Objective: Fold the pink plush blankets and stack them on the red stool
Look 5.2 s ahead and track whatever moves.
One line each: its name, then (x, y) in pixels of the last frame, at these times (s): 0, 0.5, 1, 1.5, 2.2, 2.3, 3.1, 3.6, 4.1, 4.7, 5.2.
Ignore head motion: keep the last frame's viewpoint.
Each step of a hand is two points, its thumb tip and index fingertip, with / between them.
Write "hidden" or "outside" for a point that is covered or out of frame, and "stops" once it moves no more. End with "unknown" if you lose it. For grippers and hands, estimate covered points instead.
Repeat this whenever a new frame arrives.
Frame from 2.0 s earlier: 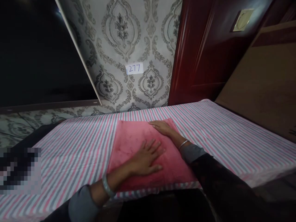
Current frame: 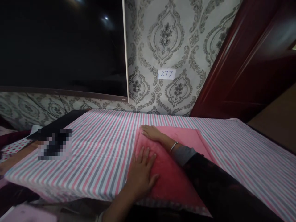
left hand: (157, 174)/(156, 154) (148, 168)/(146, 153) (136, 162)/(137, 152) (135, 160)/(135, 151) (136, 157)/(133, 148) (137, 155)/(132, 145) (197, 137)/(196, 132) (199, 137)/(197, 131) (188, 135)/(189, 130) (183, 138)/(185, 132) (178, 136)/(179, 128)
right hand: (141, 131)/(138, 128) (144, 128)/(144, 125) (143, 124)/(142, 125) (146, 126)/(148, 128) (183, 127)/(181, 126) (193, 129)/(190, 125) (192, 160)/(185, 148) (213, 220)/(201, 195) (193, 179)/(181, 162) (188, 211)/(176, 186) (184, 197)/(172, 172)

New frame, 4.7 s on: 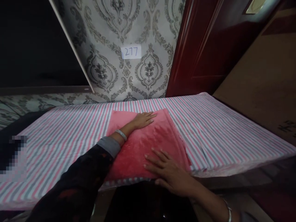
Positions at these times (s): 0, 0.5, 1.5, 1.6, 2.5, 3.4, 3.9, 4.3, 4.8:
left hand: (153, 121)/(156, 115) (147, 120)/(149, 112) (137, 123)/(139, 115) (136, 123)/(138, 115) (125, 121)/(127, 115) (131, 124)/(129, 116) (127, 122)/(122, 116) (126, 126)/(124, 119) (140, 152)/(142, 138)
right hand: (154, 183)/(143, 166) (144, 175)/(134, 156) (137, 212)/(125, 188) (133, 205)/(122, 181) (110, 210)/(98, 193) (151, 122)/(153, 114) (152, 122)/(153, 114) (150, 121)/(148, 115) (149, 119)/(146, 113)

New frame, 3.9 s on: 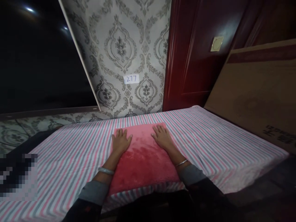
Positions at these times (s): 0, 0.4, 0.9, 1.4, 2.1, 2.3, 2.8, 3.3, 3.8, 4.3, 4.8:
left hand: (130, 135)/(126, 130) (130, 138)/(128, 133) (144, 163)/(144, 149) (143, 162)/(143, 148) (130, 166)/(130, 153) (131, 167)/(130, 153) (133, 169)/(130, 154) (132, 168)/(131, 153) (131, 165)/(130, 153) (130, 163)/(129, 152) (116, 139)/(111, 137)
right hand: (152, 134)/(154, 127) (151, 133)/(149, 127) (150, 131)/(147, 126) (151, 128)/(151, 123) (129, 136)/(127, 130) (130, 134)/(128, 129) (116, 149)/(112, 143) (114, 137)/(112, 134) (130, 140)/(128, 132) (155, 130)/(156, 124) (166, 130)/(169, 126)

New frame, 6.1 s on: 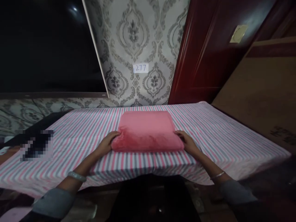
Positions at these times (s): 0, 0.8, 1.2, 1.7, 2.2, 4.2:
left hand: (119, 140)/(120, 135) (130, 131)/(125, 121) (137, 138)/(134, 128) (132, 125)/(131, 120) (138, 116)/(136, 113) (128, 113)/(124, 113)
right hand: (177, 139)/(174, 133) (160, 131)/(162, 120) (152, 138)/(153, 127) (155, 126)/(154, 119) (154, 114)/(155, 114) (165, 112)/(164, 113)

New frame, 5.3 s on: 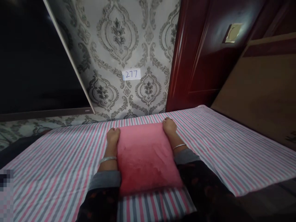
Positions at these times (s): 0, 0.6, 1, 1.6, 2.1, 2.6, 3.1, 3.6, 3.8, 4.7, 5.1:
left hand: (117, 128)/(117, 131) (116, 127)/(113, 127) (130, 141)/(127, 133) (130, 142)/(127, 134) (137, 169)/(136, 153) (127, 190)/(125, 165) (106, 188)/(113, 170) (114, 192)/(117, 168) (151, 171)/(148, 152) (135, 138)/(131, 131) (129, 136)/(126, 130)
right hand: (165, 121)/(165, 120) (169, 125)/(169, 123) (158, 134)/(160, 127) (162, 138)/(163, 131) (165, 167)/(163, 152) (186, 182)/(180, 159) (194, 179)/(180, 160) (192, 176)/(185, 158) (158, 163)/(156, 147) (156, 135)/(157, 127) (159, 133)/(160, 127)

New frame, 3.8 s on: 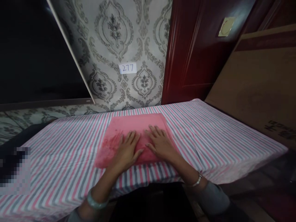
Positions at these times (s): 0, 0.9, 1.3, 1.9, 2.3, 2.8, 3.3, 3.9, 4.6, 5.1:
pink plush blanket: (137, 139) (137, 139) (137, 139) (137, 139) (137, 139) (137, 139) (137, 139) (137, 139) (137, 139) (141, 144)
left hand: (140, 149)/(139, 135) (130, 125)/(127, 120) (124, 124)/(123, 119) (129, 137)/(128, 129) (138, 156)/(138, 141) (110, 160)/(115, 145) (107, 163)/(114, 146) (139, 157)/(149, 145) (139, 158)/(147, 144) (143, 162)/(144, 145)
right hand: (147, 143)/(146, 131) (148, 123)/(150, 117) (151, 121)/(153, 117) (150, 128)/(151, 122) (152, 147)/(151, 136) (173, 157)/(165, 141) (174, 155)/(166, 141) (173, 155)/(167, 141) (172, 151)/(166, 137) (174, 158)/(169, 144)

